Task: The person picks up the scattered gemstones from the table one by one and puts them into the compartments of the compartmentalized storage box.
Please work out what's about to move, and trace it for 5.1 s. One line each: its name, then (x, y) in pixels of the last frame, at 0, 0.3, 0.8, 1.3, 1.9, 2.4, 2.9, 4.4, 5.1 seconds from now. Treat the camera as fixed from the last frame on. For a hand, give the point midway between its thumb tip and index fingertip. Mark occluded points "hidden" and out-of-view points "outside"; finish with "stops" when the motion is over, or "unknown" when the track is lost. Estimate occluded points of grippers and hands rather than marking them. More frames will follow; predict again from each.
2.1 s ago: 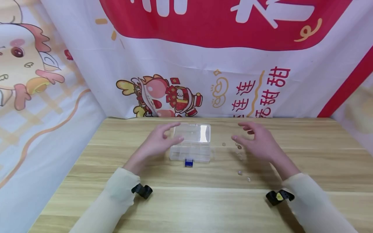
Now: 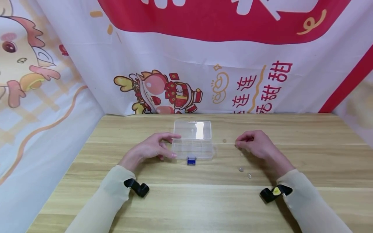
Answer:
small clear gemstone: (236, 146) (235, 138) (223, 135) (208, 137) (207, 141) (207, 142) stops
right hand: (233, 142) (232, 138) (221, 133) (206, 136) (204, 141) (205, 143) stops

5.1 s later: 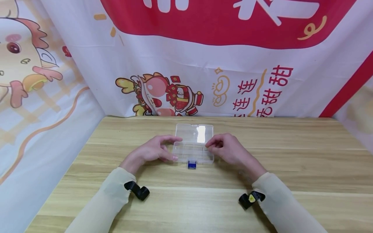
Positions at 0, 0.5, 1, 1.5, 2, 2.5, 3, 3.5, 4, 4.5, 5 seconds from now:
small amber gemstone: hidden hidden hidden (225, 144) (225, 144) (225, 144) (224, 146) (224, 144) (209, 139) (205, 142) (204, 144)
right hand: (205, 148) (205, 148) (205, 147) (218, 137) (224, 138) (222, 143) (222, 147) (221, 144) (207, 140) (203, 144) (202, 146)

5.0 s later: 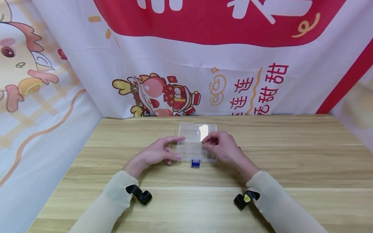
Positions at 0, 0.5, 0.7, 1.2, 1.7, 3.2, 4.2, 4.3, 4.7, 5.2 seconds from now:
small gray gemstone: hidden hidden hidden hidden hidden (238, 148) (236, 145) (236, 145) (235, 141) (226, 135)
right hand: (200, 145) (200, 146) (200, 147) (200, 147) (205, 142) (236, 146) (233, 145) (233, 144) (232, 141) (224, 135)

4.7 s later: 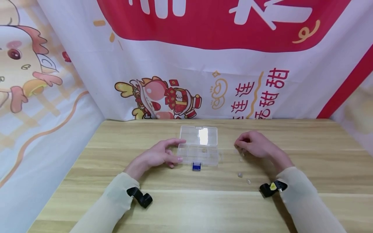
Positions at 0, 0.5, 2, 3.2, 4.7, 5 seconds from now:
small gray gemstone: (235, 144) (227, 138) (196, 144) (194, 147) stops
right hand: (232, 144) (225, 138) (194, 144) (191, 148) stops

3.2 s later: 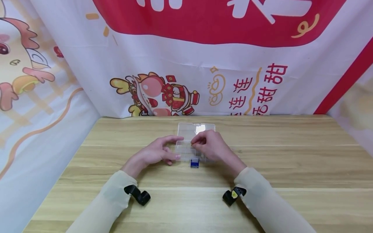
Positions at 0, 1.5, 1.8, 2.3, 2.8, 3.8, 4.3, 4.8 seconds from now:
right hand: (189, 145) (188, 145) (188, 145) (188, 146) (190, 143) (213, 146) (216, 150) (223, 149)

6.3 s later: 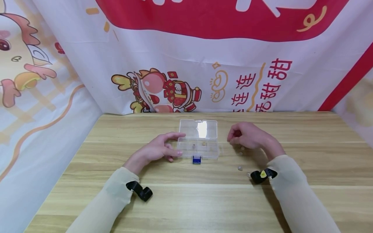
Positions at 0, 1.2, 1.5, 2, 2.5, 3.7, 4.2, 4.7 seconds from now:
small clear gemstone: (228, 141) (225, 137) (224, 137) (221, 137) (220, 139) (219, 140) (217, 138) (214, 137)
right hand: (227, 141) (223, 138) (222, 138) (220, 138) (219, 140) (217, 141) (216, 139) (212, 139)

